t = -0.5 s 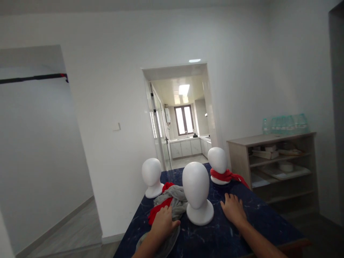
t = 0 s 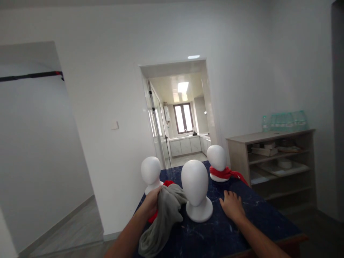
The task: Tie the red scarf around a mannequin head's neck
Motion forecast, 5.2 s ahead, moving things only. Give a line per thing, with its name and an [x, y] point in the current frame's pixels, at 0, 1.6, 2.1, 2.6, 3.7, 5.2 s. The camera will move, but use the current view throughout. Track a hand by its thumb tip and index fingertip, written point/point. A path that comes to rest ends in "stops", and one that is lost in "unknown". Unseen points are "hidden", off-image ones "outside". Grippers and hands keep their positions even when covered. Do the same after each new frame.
grey scarf: [166, 215] [177, 223] [203, 217] [178, 223] [238, 164] [236, 158]
left hand: [165, 185]/[169, 190] [181, 238]/[183, 216] unknown
right hand: [222, 198]/[225, 194] [194, 224]/[181, 214] [238, 200]/[232, 205] [212, 219]/[207, 215] [229, 134]/[230, 141] [250, 161]/[260, 167]

